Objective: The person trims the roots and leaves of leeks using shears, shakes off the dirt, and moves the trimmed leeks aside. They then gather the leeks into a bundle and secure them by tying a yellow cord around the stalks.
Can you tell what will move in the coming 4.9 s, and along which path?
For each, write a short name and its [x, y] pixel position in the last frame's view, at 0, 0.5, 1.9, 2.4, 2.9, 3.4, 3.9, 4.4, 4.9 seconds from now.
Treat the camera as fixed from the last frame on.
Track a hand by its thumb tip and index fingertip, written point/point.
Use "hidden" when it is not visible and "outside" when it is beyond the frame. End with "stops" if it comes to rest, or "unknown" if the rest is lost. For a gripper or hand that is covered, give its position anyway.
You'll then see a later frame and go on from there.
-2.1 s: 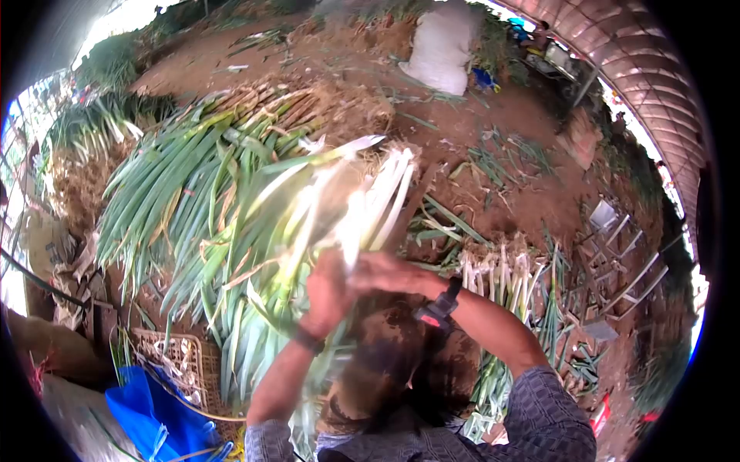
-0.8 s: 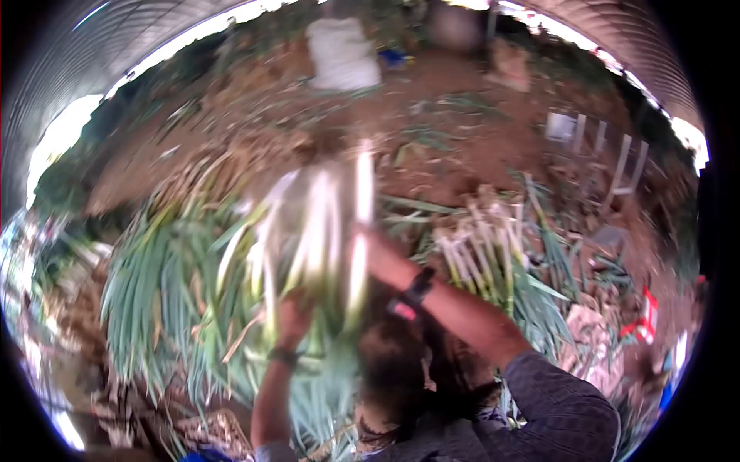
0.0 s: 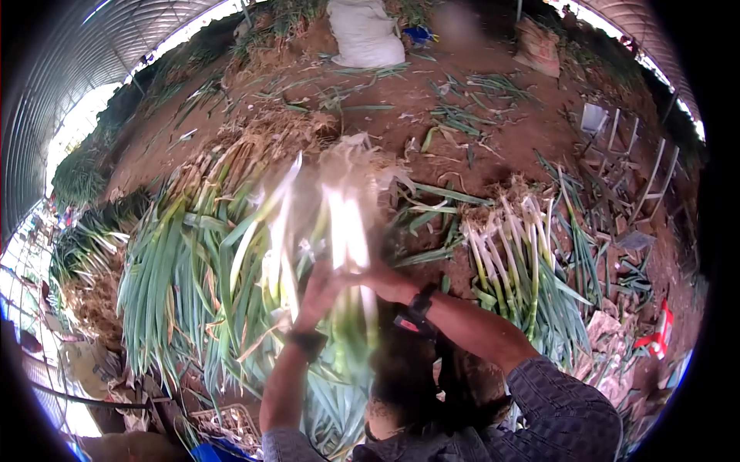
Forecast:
bunch of peeled leeks: [350, 266] [320, 285] [585, 223] [535, 299] stops
small bunch of leeks with long roots: [281, 271] [281, 271] [281, 271] [290, 282] [309, 282] [310, 284] [279, 294] [197, 329] [235, 328]
outer leek leaf: hidden hidden hidden hidden [290, 252] [420, 131] [339, 282] hidden hidden
left hand: [337, 279]/[334, 260] [292, 286]/[309, 266] [502, 341]/[503, 308] [297, 293]/[284, 282] [316, 298]/[311, 292] [318, 289]/[309, 286] [288, 295]/[285, 284] [215, 326]/[201, 279] [256, 328]/[246, 289]
right hand: [339, 279]/[335, 271] [302, 307]/[318, 254] [553, 236]/[546, 156] [428, 280]/[428, 263] [310, 288]/[316, 282] [364, 159]/[356, 126] [374, 307]/[374, 292] [266, 359]/[252, 316] [292, 364]/[297, 349]

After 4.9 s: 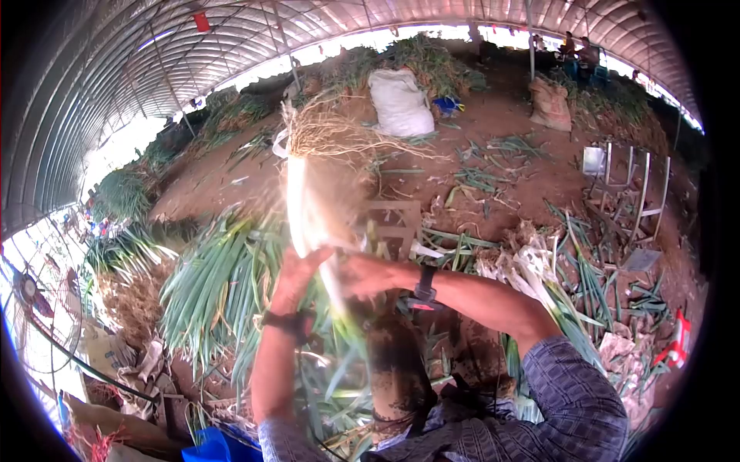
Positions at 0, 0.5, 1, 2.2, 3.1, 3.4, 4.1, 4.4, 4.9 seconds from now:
small bunch of leeks with long roots: [317, 248] [310, 254] [347, 250] [417, 154] [516, 289] stops
yellow cord: hidden hidden hidden hidden [286, 447] [298, 453] [255, 408] [253, 432] [230, 434]
left hand: [330, 248]/[325, 234] [321, 255]/[319, 242] [349, 262]/[348, 248] [367, 121]/[372, 105] [367, 362]/[368, 353] [362, 429]/[352, 419] [272, 419]/[274, 416] [263, 440]/[258, 436] [342, 449]/[338, 441]
right hand: [341, 291]/[345, 286] [386, 209]/[387, 176] [414, 160]/[405, 151] [462, 194]/[448, 172] [450, 298]/[450, 298] [443, 297]/[446, 298] [333, 362]/[332, 362] [271, 412]/[281, 419] [242, 416]/[238, 416]

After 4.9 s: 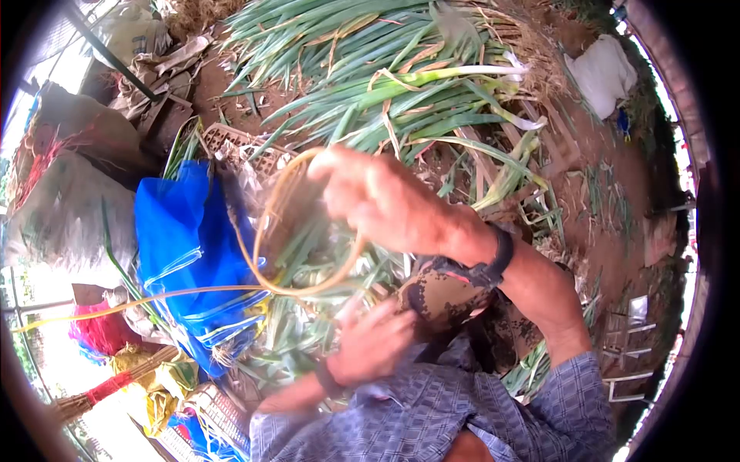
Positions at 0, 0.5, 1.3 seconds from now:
yellow cord: [272, 231] [291, 248] [383, 239]
left hand: [399, 336]/[410, 326] [330, 255]/[296, 238] [382, 245]/[371, 234]
right hand: [326, 208]/[317, 203] [339, 335]/[321, 292] [429, 293]/[427, 253]

